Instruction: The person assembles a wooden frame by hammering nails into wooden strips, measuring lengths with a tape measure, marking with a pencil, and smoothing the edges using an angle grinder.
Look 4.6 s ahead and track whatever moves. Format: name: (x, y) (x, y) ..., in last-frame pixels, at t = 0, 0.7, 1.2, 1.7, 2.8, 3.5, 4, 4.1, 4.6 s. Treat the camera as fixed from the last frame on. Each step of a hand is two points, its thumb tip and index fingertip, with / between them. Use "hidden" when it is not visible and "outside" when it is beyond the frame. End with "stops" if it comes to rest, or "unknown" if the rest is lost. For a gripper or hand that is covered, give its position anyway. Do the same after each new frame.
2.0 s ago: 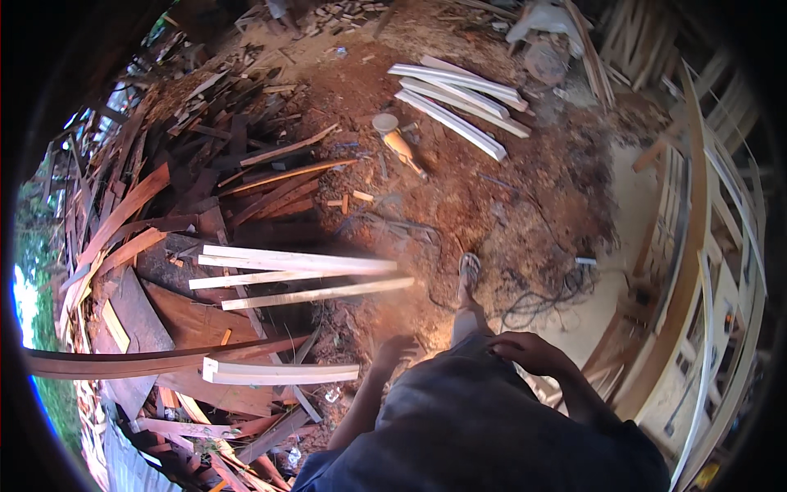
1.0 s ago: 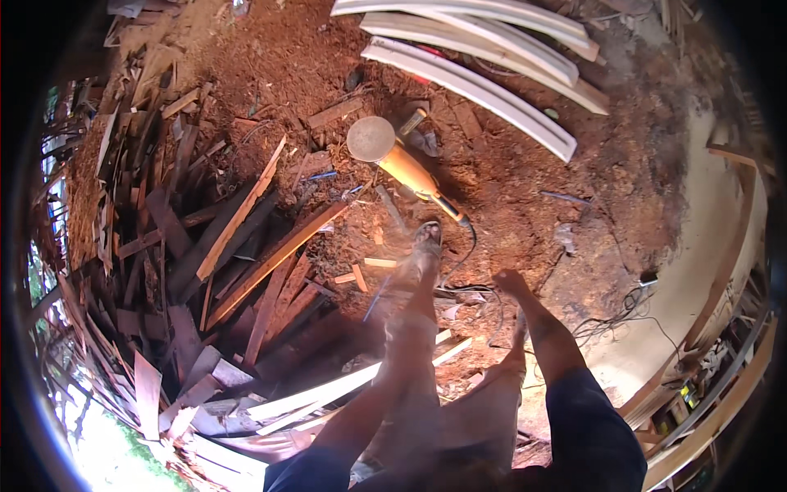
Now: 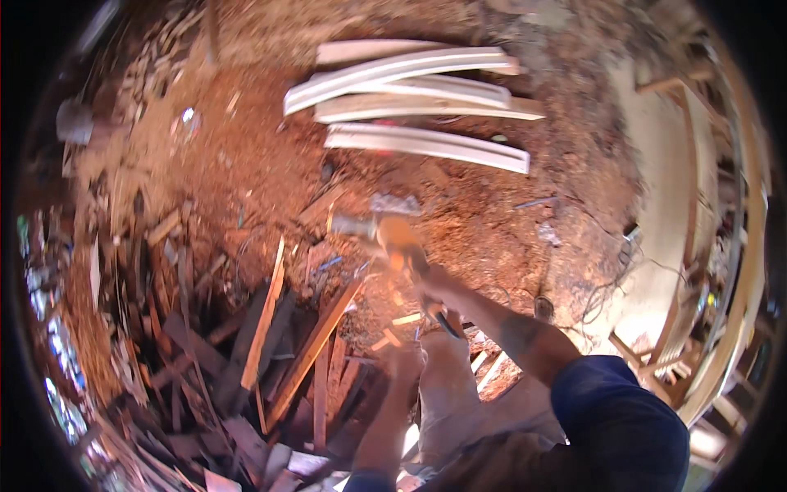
orange angle grinder: (396, 239) (542, 391) (652, 452) (644, 457) (654, 447) (658, 444) (659, 451) stops
left hand: (418, 353)/(413, 350) (533, 409)/(534, 403) (650, 480)/(657, 471) (657, 478)/(661, 474) (662, 468)/(661, 463) stops
right hand: (415, 289)/(422, 276) outside/(592, 485) outside outside (654, 485)/(650, 475) stops

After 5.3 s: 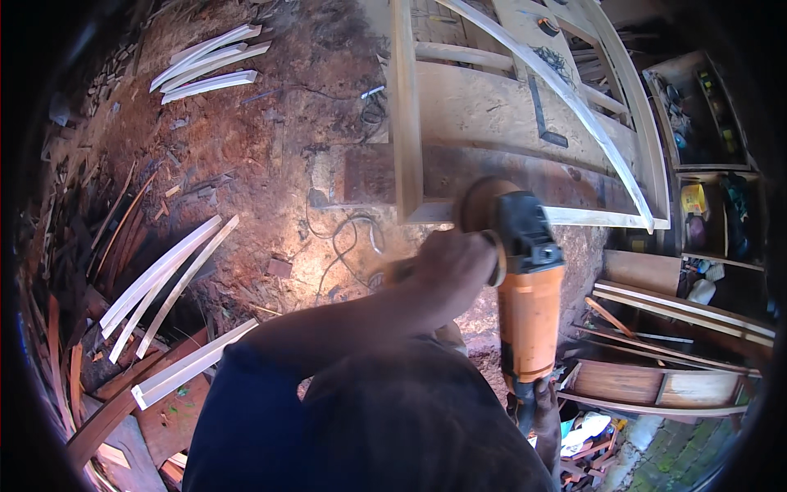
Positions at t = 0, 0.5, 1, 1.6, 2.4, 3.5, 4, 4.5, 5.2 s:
orange angle grinder: (530, 298) (504, 267) (491, 46) (489, 259) (506, 291) (666, 310) (676, 276) (685, 208) (684, 206)
left hand: (475, 271)/(476, 260) (428, 284)/(418, 274) (415, 48)/(403, 45) (427, 279)/(408, 278) (437, 281)/(421, 276) (659, 293)/(655, 282) (673, 268)/(664, 262) (681, 214)/(674, 213) (683, 226)/(679, 226)
right hand: (548, 382)/(524, 376) (568, 320)/(544, 311) (551, 73)/(549, 107) (561, 312)/(539, 302) (549, 363)/(525, 360) (665, 356)/(654, 347) (686, 310)/(674, 305) (700, 230)/(689, 223) (697, 212)/(688, 206)

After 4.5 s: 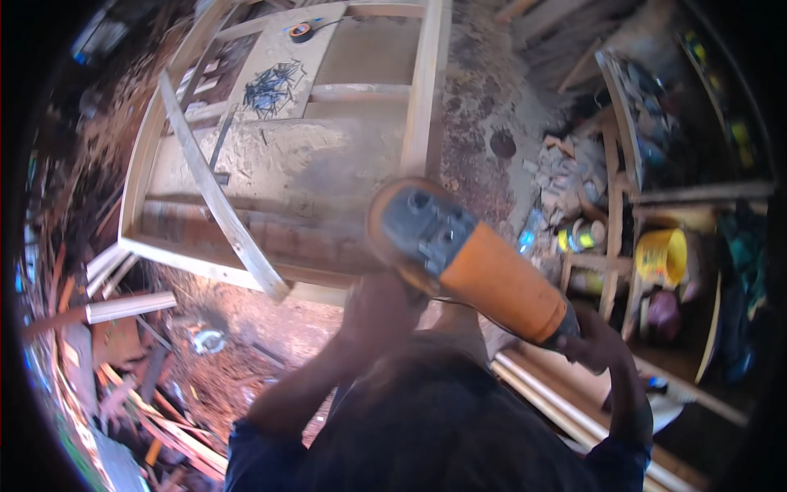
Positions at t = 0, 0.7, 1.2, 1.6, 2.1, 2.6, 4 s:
orange angle grinder: (494, 276) (518, 249) (521, 252) (517, 246) (524, 34) (502, 197) (242, 385)
left hand: (428, 289)/(403, 282) (458, 319)/(451, 315) (434, 353)/(430, 348) (440, 316)/(434, 317) (462, 39)/(450, 34) (462, 274)/(455, 274) (194, 426)/(201, 430)
right hand: (556, 340)/(554, 314) (589, 292)/(578, 273) (579, 333)/(570, 313) (588, 286)/(574, 270) (576, 59)/(579, 86) (588, 226)/(570, 208) (194, 399)/(199, 370)

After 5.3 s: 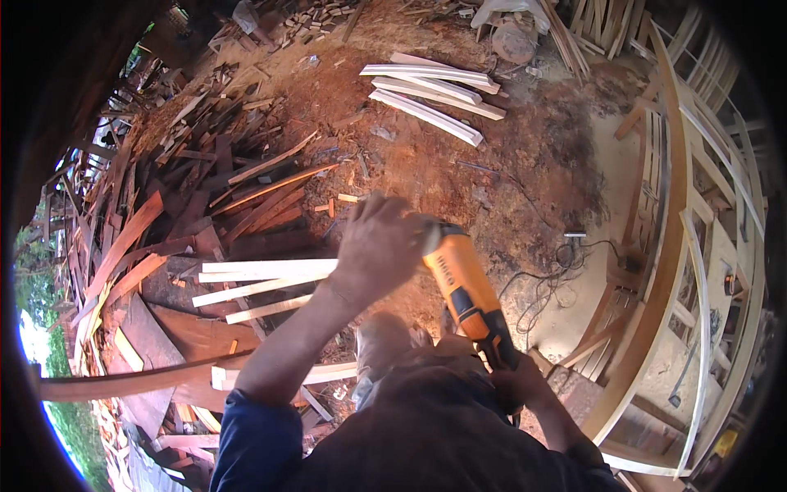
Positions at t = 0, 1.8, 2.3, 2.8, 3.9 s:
orange angle grinder: (460, 280) (379, 145) (379, 145) hidden hidden
large wooden frame with diagonal braces: (703, 271) (703, 271) (703, 271) (703, 271) (708, 238)
left hand: (417, 246)/(417, 233) (317, 193)/(318, 199) (369, 123)/(370, 129) (550, 92)/(547, 96) (647, 75)/(650, 85)
right hand: (492, 368)/(492, 360) (445, 170)/(447, 175) (481, 248)/(478, 253) (623, 229)/(620, 223) (640, 250)/(645, 242)

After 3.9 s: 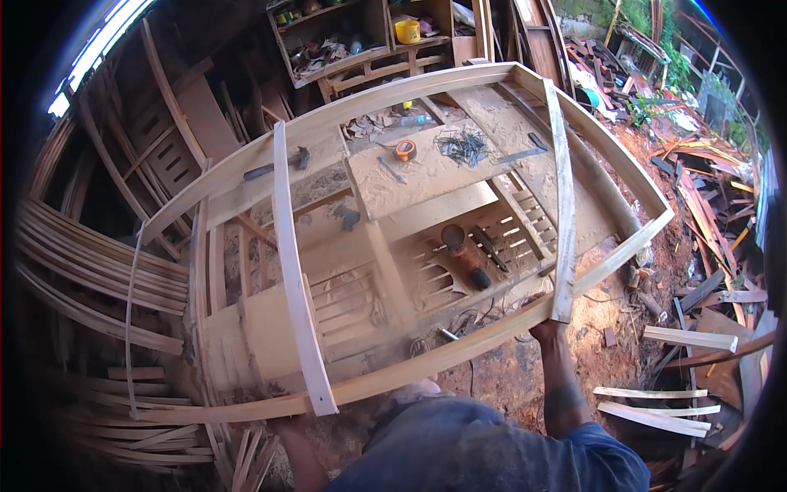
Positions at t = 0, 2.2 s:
large wooden frame with diagonal braces: (400, 209) (439, 200)
right hand: (563, 291)/(548, 292) (426, 191)/(415, 205)

